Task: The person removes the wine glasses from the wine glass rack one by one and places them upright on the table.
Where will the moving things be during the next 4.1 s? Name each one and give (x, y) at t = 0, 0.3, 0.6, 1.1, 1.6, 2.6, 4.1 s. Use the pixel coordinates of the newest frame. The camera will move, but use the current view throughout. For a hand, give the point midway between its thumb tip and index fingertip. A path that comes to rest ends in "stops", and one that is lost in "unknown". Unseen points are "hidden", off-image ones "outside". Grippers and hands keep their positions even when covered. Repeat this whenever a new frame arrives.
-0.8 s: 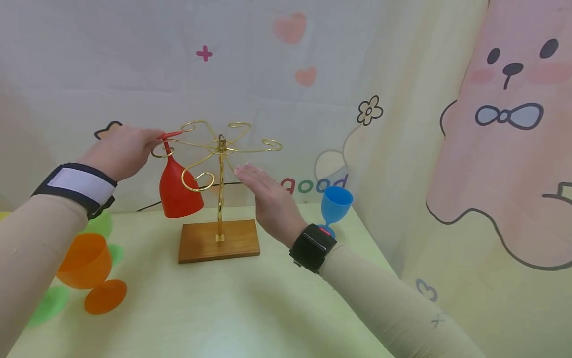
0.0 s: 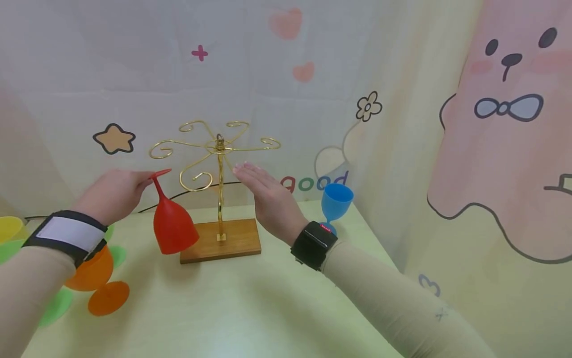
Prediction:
red plastic wine glass: (173, 222) (185, 242) (201, 256) (238, 289) (245, 288) (235, 263) (294, 230)
left hand: (169, 182) (181, 202) (196, 213) (216, 246) (224, 271) (230, 279) (214, 251)
right hand: (250, 181) (250, 182) (250, 181) (249, 182) (261, 190) (248, 243) (296, 235)

